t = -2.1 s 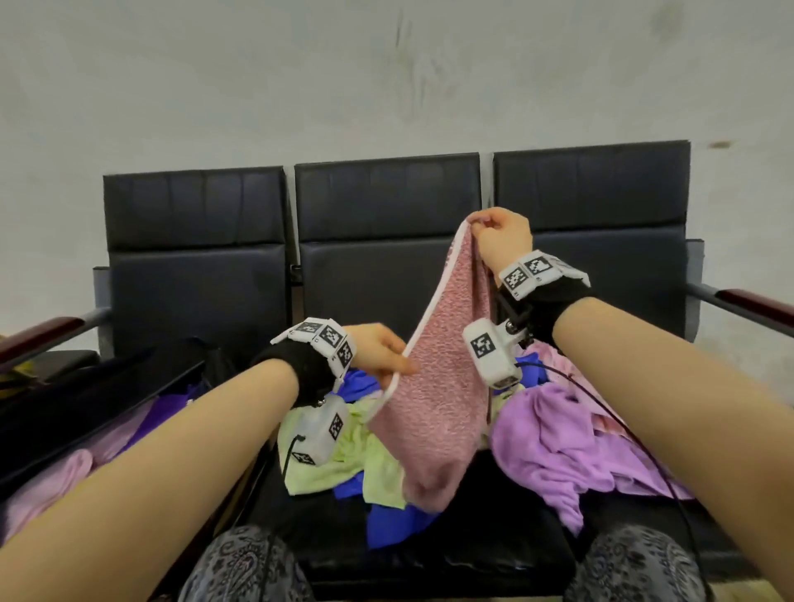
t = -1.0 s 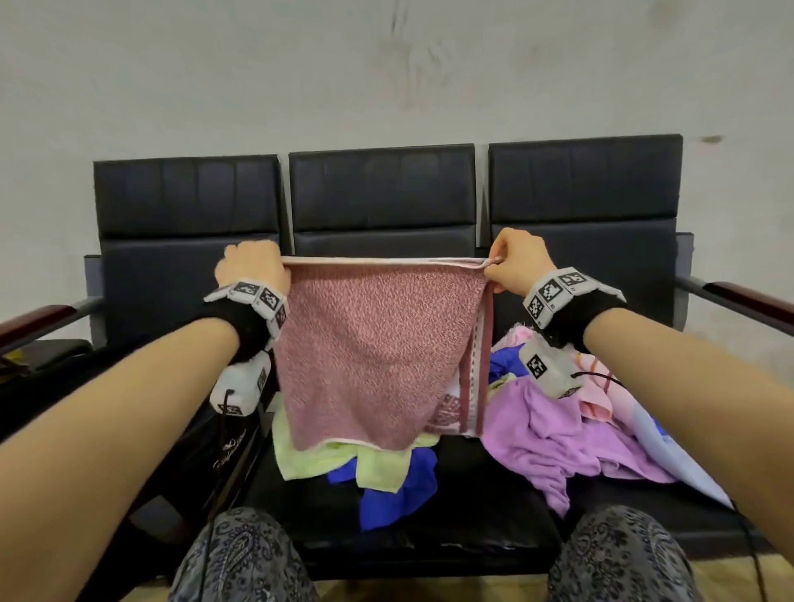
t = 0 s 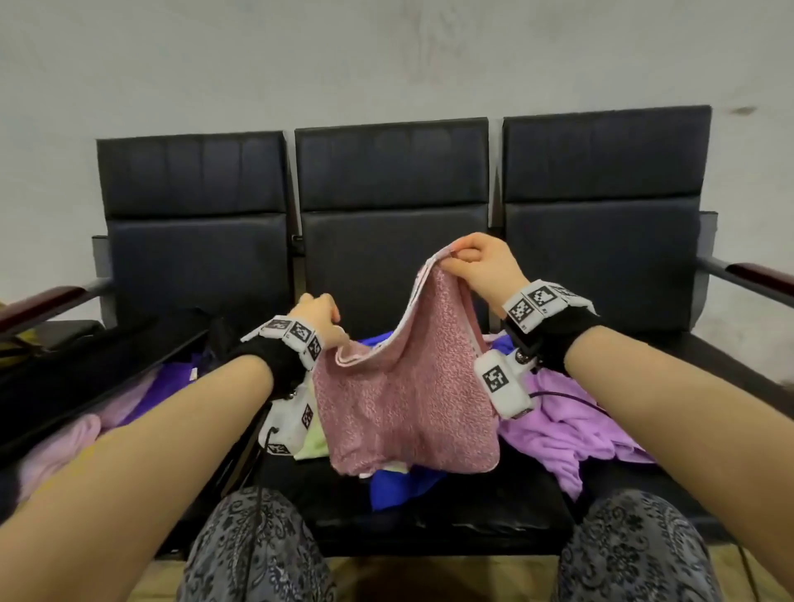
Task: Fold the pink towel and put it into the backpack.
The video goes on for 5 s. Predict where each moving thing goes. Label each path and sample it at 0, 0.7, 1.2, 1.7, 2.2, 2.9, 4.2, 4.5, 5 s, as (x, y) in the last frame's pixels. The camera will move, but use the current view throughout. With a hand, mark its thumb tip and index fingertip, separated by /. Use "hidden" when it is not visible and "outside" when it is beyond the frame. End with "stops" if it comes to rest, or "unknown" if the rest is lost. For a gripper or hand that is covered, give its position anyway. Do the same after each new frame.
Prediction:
pink patterned towel: (409, 397) (418, 412) (397, 406) (381, 452) (380, 450) (376, 437) (422, 340) (419, 392) (408, 435)
left hand: (346, 334)/(334, 322) (408, 323)/(405, 330) (377, 306)/(376, 308) (294, 428)/(293, 415) (313, 413)/(308, 406) (309, 400)/(300, 395) (271, 170)/(268, 178) (308, 263)/(298, 273) (315, 381)/(308, 389)
right hand: (441, 262)/(447, 255) (410, 360)/(420, 355) (417, 398)/(427, 385) (466, 449)/(472, 442) (441, 421)/(456, 431) (449, 382)/(452, 382) (577, 196)/(576, 190) (518, 257)/(505, 262) (488, 378)/(488, 388)

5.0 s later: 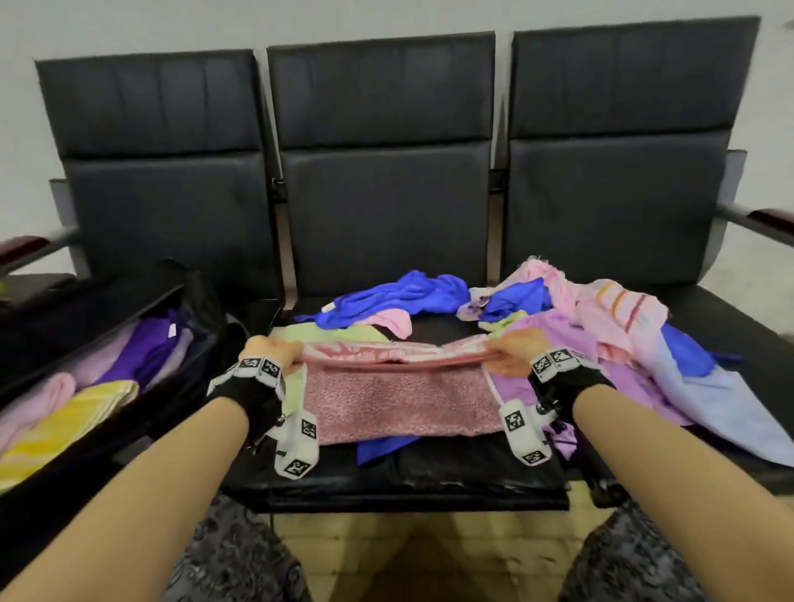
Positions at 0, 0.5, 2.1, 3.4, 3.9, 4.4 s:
pink patterned towel: (397, 395) (400, 396) (373, 422) stops
left hand: (298, 340)/(291, 347) (310, 420)/(296, 428) (271, 424)/(270, 430) (272, 435)/(269, 440) (271, 435)/(263, 434) (273, 437)/(272, 435)
right hand: (483, 335)/(483, 347) (503, 427)/(507, 418) (476, 430)/(493, 423) (459, 445)/(447, 422) (484, 456)/(471, 455) (379, 459)/(376, 446)

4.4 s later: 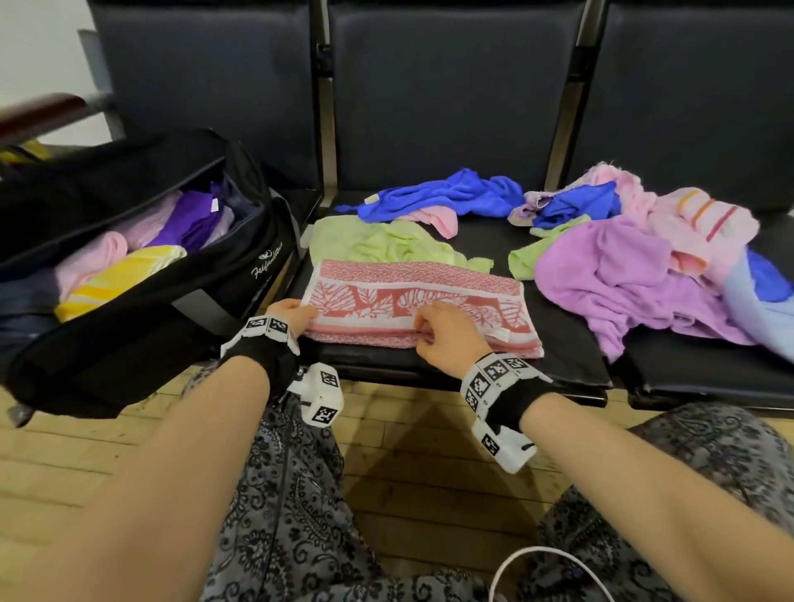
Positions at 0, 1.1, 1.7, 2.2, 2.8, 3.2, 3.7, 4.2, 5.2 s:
pink patterned towel: (416, 308) (413, 308) (427, 305) (457, 288) (483, 299) (481, 305) (470, 305) (476, 306) (472, 312)
left hand: (315, 313)/(314, 312) (311, 309)/(313, 309) (341, 272)/(331, 283) (483, 323)/(477, 303) (472, 345)/(448, 288) (448, 339)/(455, 305) (441, 324)/(456, 304) (448, 322)/(464, 287) (457, 270)/(452, 249)
right hand: (421, 340)/(418, 329) (408, 296)/(407, 307) (408, 307)/(396, 308) (467, 291)/(466, 288) (511, 295)/(515, 271) (514, 310)/(523, 295) (467, 309)/(476, 282) (461, 316)/(479, 291) (461, 316)/(477, 293)

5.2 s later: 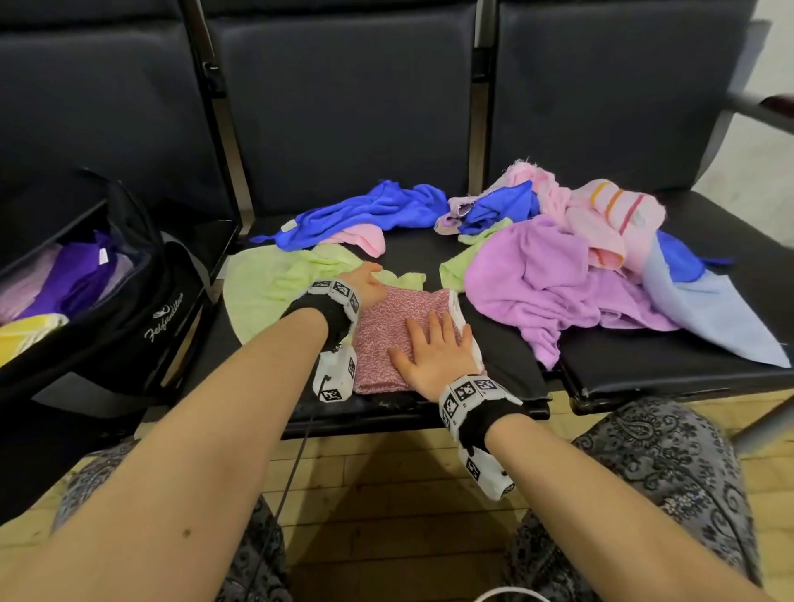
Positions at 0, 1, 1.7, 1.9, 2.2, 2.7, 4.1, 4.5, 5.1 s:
pink patterned towel: (407, 335) (406, 337) (399, 338) (398, 349) (389, 343) (393, 327) (395, 302) (377, 309) (207, 254)
left hand: (385, 293)/(379, 270) (371, 319)/(382, 282) (368, 371)/(378, 351) (364, 367)/(365, 361) (339, 350)/(345, 324) (338, 322)/(332, 312) (385, 283)/(349, 271) (366, 233)/(347, 207) (209, 276)/(201, 256)
right hand: (393, 345)/(409, 315) (395, 345)/(407, 319) (391, 352)/(407, 325) (386, 356)/(405, 332) (429, 394)/(415, 333) (429, 310)/(430, 312) (414, 300)/(431, 265) (342, 266)/(346, 252) (201, 147)/(223, 188)

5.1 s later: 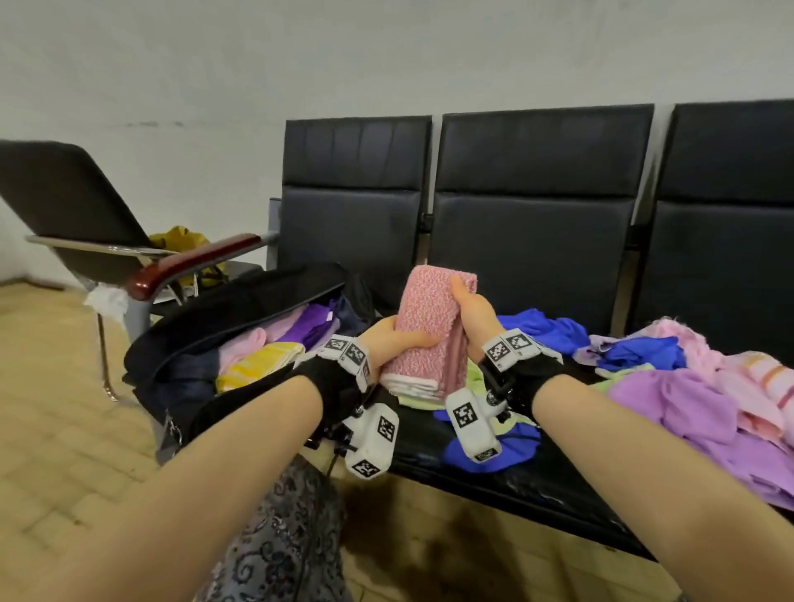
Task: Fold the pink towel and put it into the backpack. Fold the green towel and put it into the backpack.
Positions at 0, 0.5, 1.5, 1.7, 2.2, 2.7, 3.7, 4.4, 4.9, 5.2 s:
pink patterned towel: (432, 331) (298, 311) (295, 316) (297, 319) (292, 314) (295, 318) hidden (307, 316) stops
light green towel: (428, 401) (428, 401) (428, 401) (428, 401) (428, 401) (428, 401) (428, 401) (459, 381) stops
black backpack: (242, 354) (242, 354) (268, 357) (265, 349) (267, 348) (267, 351) (318, 350) stops
left hand: (443, 343)/(428, 331) (285, 316)/(281, 318) (220, 300)/(218, 280) (222, 275)/(208, 271) (230, 273)/(218, 271) (233, 281)/(219, 279) (373, 295)/(365, 288) (473, 447)/(465, 432) (478, 443)/(482, 432) (482, 430)/(481, 428)
right hand: (450, 274)/(444, 295) (332, 283)/(332, 292) (300, 309)/(302, 313) (306, 314)/(319, 316) (289, 315)/(301, 307) (276, 337)/(305, 306) (438, 289)/(444, 295) (537, 405)/(543, 409) (521, 402)/(525, 406) (516, 406)/(520, 411)

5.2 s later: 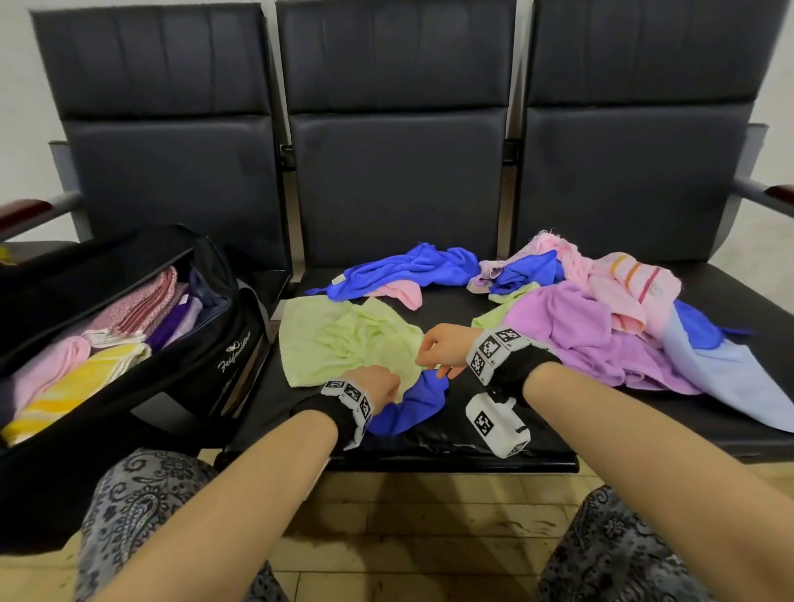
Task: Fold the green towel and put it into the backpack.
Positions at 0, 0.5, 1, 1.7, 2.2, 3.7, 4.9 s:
light green towel: (350, 343) (350, 340) (390, 331) (415, 263) (427, 227) (431, 266) (389, 356)
left hand: (387, 392)/(386, 388) (401, 389)/(396, 383) (415, 267)/(412, 274) (429, 311)/(398, 299) (450, 282)/(430, 283) (329, 138)/(334, 140) (411, 399)/(417, 366)
right hand: (417, 361)/(422, 364) (418, 372)/(427, 372) (426, 293)/(420, 295) (461, 81)/(458, 92) (491, 54)/(514, 53) (537, 156)/(563, 159) (458, 364)/(453, 349)

